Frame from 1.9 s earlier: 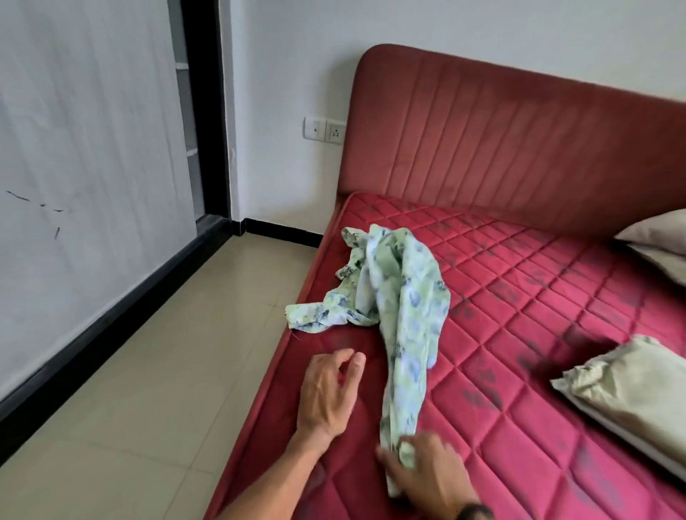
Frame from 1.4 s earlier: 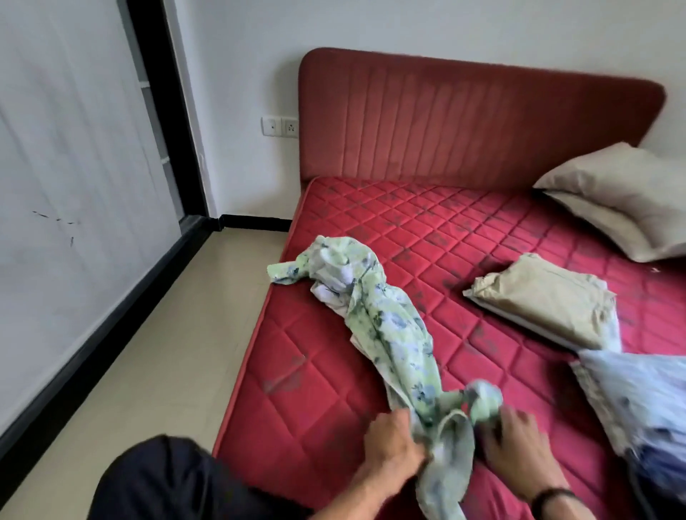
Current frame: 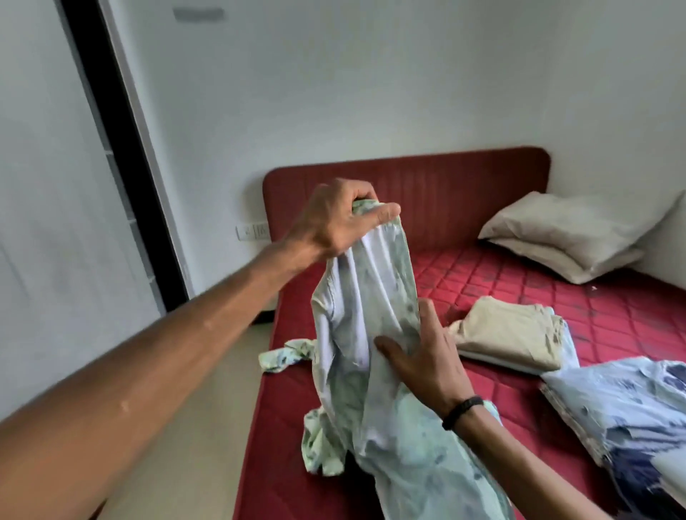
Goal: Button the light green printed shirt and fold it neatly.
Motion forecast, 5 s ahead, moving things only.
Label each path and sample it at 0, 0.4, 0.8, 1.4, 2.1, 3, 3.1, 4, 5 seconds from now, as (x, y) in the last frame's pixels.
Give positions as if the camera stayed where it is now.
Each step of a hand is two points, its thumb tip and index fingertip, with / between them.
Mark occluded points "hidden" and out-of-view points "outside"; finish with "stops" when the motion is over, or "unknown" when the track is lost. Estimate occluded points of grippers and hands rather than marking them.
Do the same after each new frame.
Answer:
light green floral shirt: (375, 386) (358, 325) (438, 281) (393, 257) (340, 206) (365, 354) (366, 365) (383, 511) outside
left hand: (399, 208)/(370, 225) (381, 131)/(339, 152) (383, 252)/(384, 269) (287, 96)/(246, 57) (143, 53)/(155, 58) unknown
right hand: (377, 340)/(401, 319) (376, 196)/(379, 173) outside/(428, 27) (543, 102)/(503, 104) (565, 76)/(551, 67) unknown

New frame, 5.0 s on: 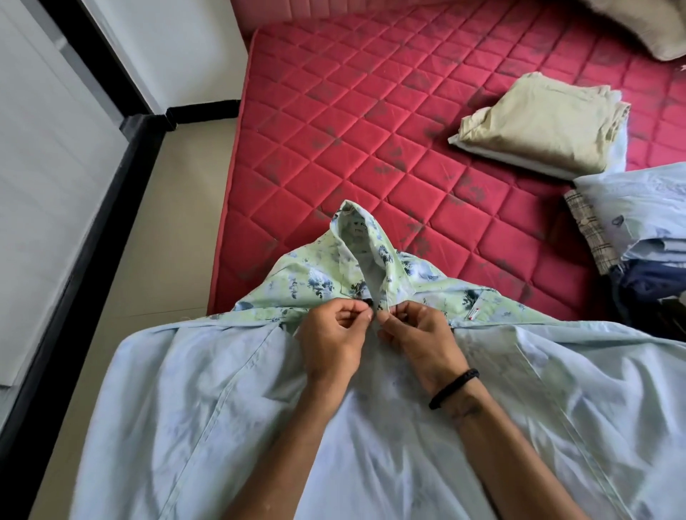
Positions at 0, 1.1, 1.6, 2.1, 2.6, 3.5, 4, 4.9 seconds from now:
light green floral shirt: (375, 413) (373, 399) (372, 402) (369, 403) (376, 404) (379, 281) (383, 379) (382, 382)
left hand: (370, 310)/(368, 307) (364, 311)/(361, 304) (360, 308)/(361, 300) (354, 301)/(360, 296) (359, 305)/(361, 303) (349, 135)/(346, 129) (372, 302)/(371, 298) (372, 298)/(373, 291)
right hand: (377, 315)/(383, 322) (370, 307)/(367, 303) (367, 305)/(369, 308) (356, 315)/(367, 306) (382, 299)/(383, 299) (390, 110)/(397, 125) (377, 304)/(390, 315) (382, 295)/(385, 307)

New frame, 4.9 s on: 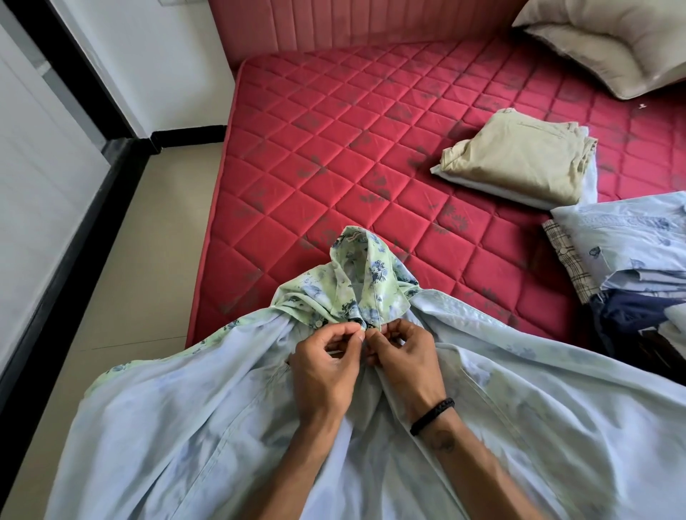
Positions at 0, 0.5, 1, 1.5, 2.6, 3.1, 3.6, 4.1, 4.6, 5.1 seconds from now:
left hand: (359, 333)/(359, 326) (360, 333)/(358, 326) (348, 334)/(347, 326) (367, 334)/(357, 329) (353, 327)/(346, 324) (345, 329)/(339, 319) (353, 333)/(351, 325) (345, 331)/(343, 325) (352, 329)/(350, 320) (345, 334)/(347, 321)
right hand: (369, 329)/(372, 342) (366, 332)/(367, 339) (358, 339)/(356, 338) (360, 336)/(367, 345) (352, 338)/(359, 339) (351, 335)/(357, 334) (362, 340)/(362, 342) (354, 336)/(355, 340) (365, 338)/(364, 334) (354, 333)/(350, 335)

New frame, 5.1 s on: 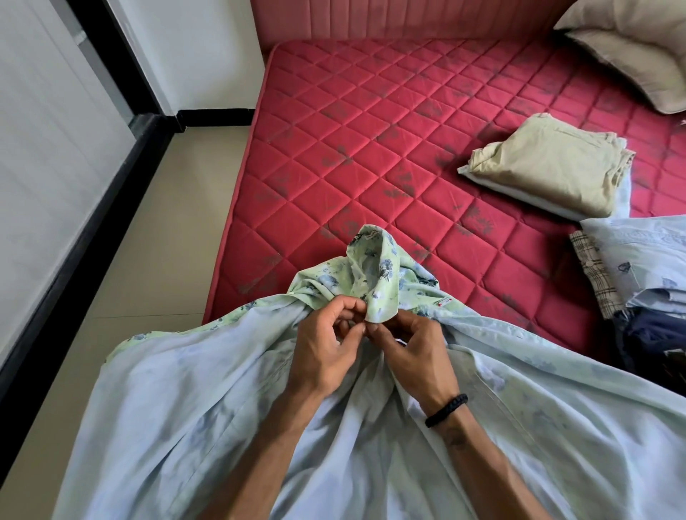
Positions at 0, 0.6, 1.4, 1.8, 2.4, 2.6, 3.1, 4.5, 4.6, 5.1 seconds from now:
light green floral shirt: (370, 418) (370, 385) hidden hidden hidden hidden hidden (352, 314) (354, 311) (360, 288)
left hand: (364, 325)/(367, 312) (337, 290)/(336, 251) unknown
right hand: (372, 324)/(368, 327) (421, 292)/(434, 266) unknown

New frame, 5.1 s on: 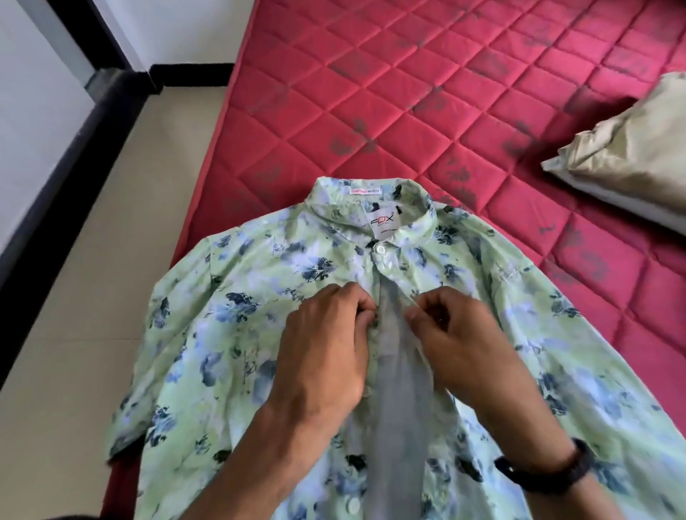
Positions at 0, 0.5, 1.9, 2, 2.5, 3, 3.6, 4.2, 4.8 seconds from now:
light green floral shirt: (391, 386) (395, 390) (384, 392) (384, 393) (387, 394) (380, 391) (377, 458) (391, 479) (388, 481)
left hand: (373, 307)/(376, 310) (376, 316)/(380, 309) (387, 305)/(379, 303) (381, 307)/(374, 301) (377, 302)/(378, 295) (366, 302)/(366, 291) (362, 342)/(360, 341) (371, 396)/(368, 389) (376, 403)/(369, 394)
right hand: (408, 309)/(410, 322) (413, 310)/(410, 316) (378, 314)/(382, 324) (377, 316)/(383, 324) (391, 307)/(391, 316) (389, 309)/(383, 309) (347, 387)/(379, 362) (400, 395)/(412, 416) (386, 408)/(393, 417)

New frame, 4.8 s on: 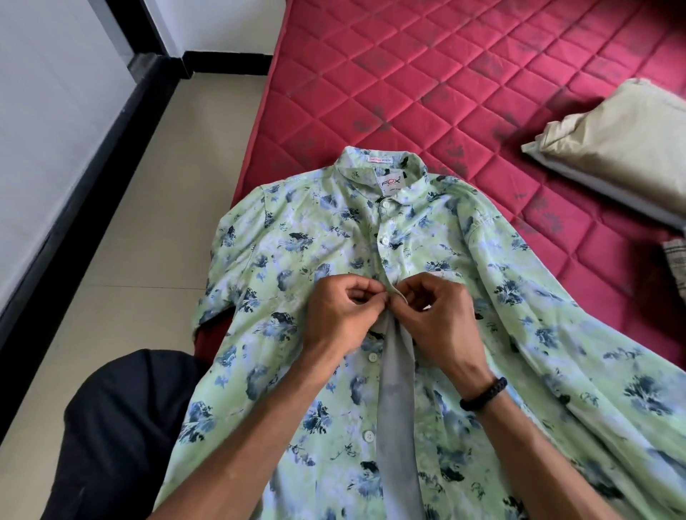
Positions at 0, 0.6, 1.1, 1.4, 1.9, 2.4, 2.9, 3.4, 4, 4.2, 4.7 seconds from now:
light green floral shirt: (391, 345) (391, 345) (391, 344) (387, 345) (387, 347) (385, 350) (385, 377) (390, 410) (400, 413) (403, 415) (394, 410)
left hand: (386, 296)/(381, 290) (385, 292)/(380, 287) (380, 292)/(379, 285) (382, 282)/(380, 285) (376, 283)/(373, 276) (375, 288)/(357, 258) (381, 300)/(370, 301) (370, 367)/(376, 355) (391, 375)/(384, 365) (387, 372)/(384, 367) (382, 372)/(383, 363)
right hand: (393, 297)/(397, 299) (396, 291)/(393, 292) (393, 287)/(389, 301) (389, 293)/(387, 295) (387, 285)/(386, 295) (392, 287)/(393, 301) (380, 368)/(410, 356) (389, 378)/(400, 371) (412, 365)/(415, 373) (415, 365)/(415, 375) (398, 368)/(405, 378)

